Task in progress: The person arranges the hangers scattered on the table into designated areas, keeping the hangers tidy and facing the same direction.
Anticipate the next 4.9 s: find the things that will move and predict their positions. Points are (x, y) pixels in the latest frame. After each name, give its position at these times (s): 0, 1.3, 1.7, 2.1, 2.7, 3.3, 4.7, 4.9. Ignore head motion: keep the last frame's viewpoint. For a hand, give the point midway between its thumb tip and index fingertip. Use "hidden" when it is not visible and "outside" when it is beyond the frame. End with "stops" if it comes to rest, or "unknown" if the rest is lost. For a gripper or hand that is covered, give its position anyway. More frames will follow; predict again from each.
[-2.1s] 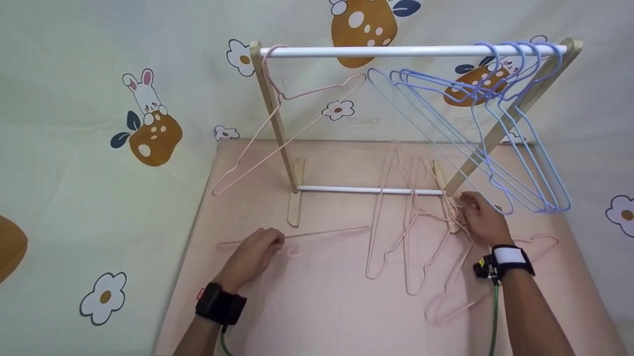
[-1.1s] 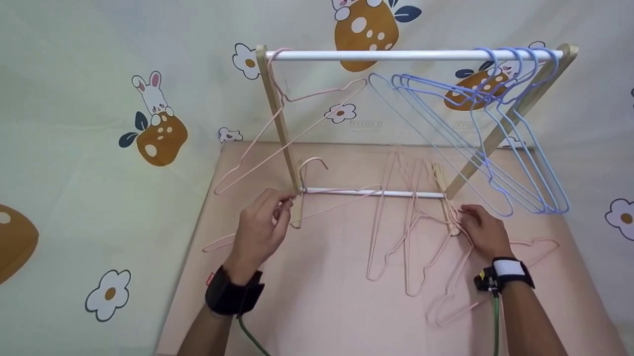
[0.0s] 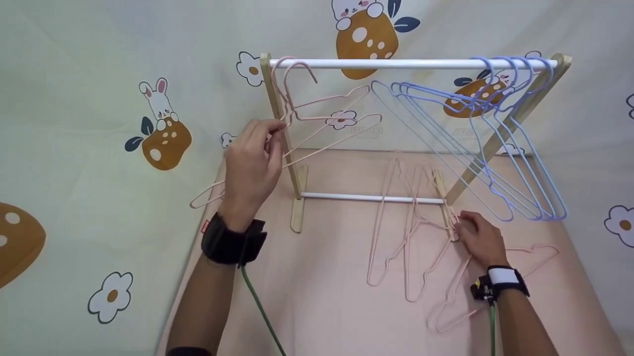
pink wire hanger: (289, 143) (292, 126) (290, 130) (294, 130) (302, 126) stops
left hand: (278, 132) (280, 115) (280, 119) (282, 122) (286, 136) (307, 152) (449, 300) (442, 297)
right hand: (456, 221) (453, 219) (451, 211) (447, 199) stops

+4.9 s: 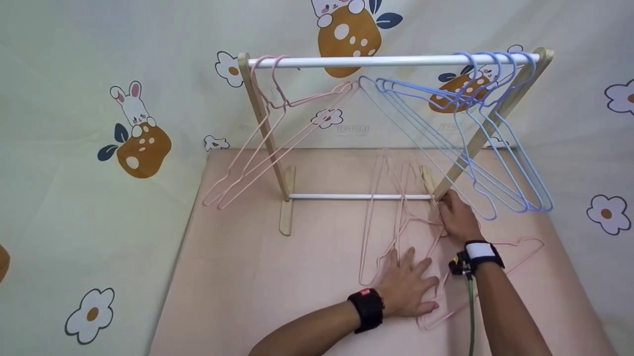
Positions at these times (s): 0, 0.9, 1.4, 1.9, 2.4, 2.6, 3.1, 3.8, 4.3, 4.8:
pink wire hanger: (470, 274) (442, 265) (429, 257) (409, 245) (387, 229) (378, 223) (359, 209) (349, 187) (336, 163) (324, 141)
pink wire hanger: (415, 230) (409, 228) (405, 226) stops
left hand: (433, 294) (394, 276) (377, 266) (356, 262) (331, 258) (322, 256) (306, 247) (291, 232) (279, 219) (266, 199)

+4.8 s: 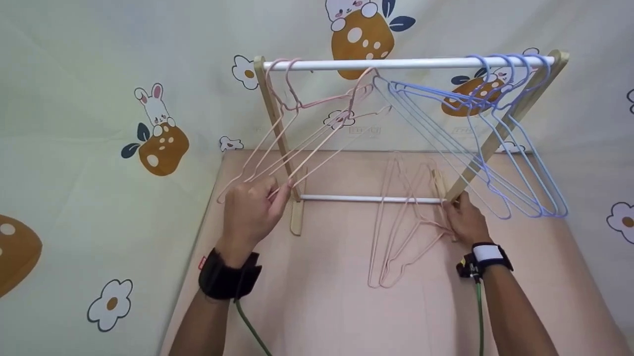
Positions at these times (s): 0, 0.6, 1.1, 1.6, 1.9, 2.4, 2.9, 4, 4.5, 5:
pink wire hanger: (335, 141) (321, 134) (310, 126) (313, 129) (316, 133) (320, 134) (322, 135) stops
left hand: (278, 197) (259, 196) (255, 193) (259, 192) (262, 194) (266, 195) (268, 193) (308, 199) (361, 231) (388, 248)

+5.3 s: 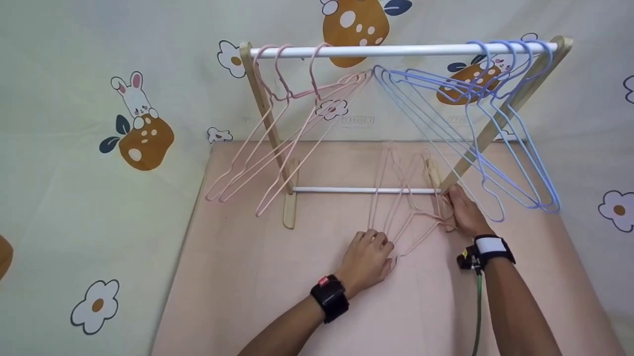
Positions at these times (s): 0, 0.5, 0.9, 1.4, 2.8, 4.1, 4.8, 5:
pink wire hanger: (406, 221) (407, 220) (407, 218) (398, 214) (362, 185) (329, 118) (330, 112) (331, 112)
left hand: (385, 254) (393, 266) (383, 260) (365, 252) (312, 228) (272, 197) (283, 183) (286, 182)

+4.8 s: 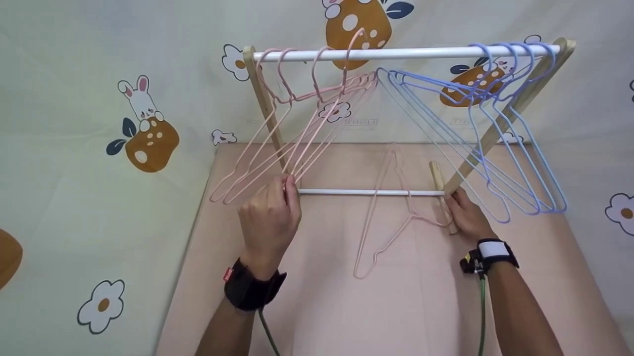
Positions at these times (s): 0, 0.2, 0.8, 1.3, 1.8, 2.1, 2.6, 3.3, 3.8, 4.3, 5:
pink wire hanger: (333, 115) (334, 115) (340, 127) (343, 130) (341, 131) (345, 131) (348, 132) stops
left hand: (285, 185) (288, 184) (293, 184) (299, 193) (301, 197) (304, 196) (312, 194) (375, 251) (376, 245) (370, 250) (370, 248)

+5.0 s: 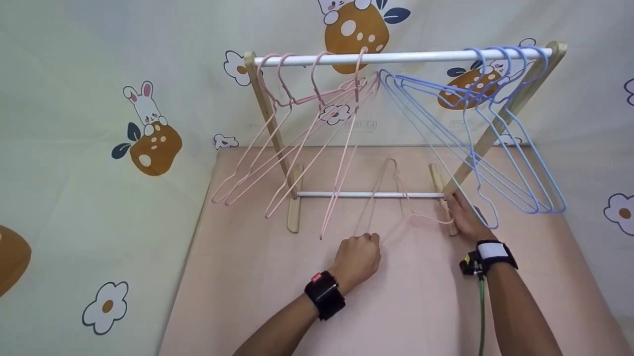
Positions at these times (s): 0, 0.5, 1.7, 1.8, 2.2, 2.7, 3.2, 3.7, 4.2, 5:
pink wire hanger: (388, 213) (387, 207) (377, 184) (379, 181) (382, 168) (373, 152) (368, 141) (370, 142) (370, 140) (364, 122)
left hand: (371, 249) (367, 245) (359, 237) (360, 236) (365, 231) (358, 217) (346, 206) (346, 205) (347, 205) (343, 188)

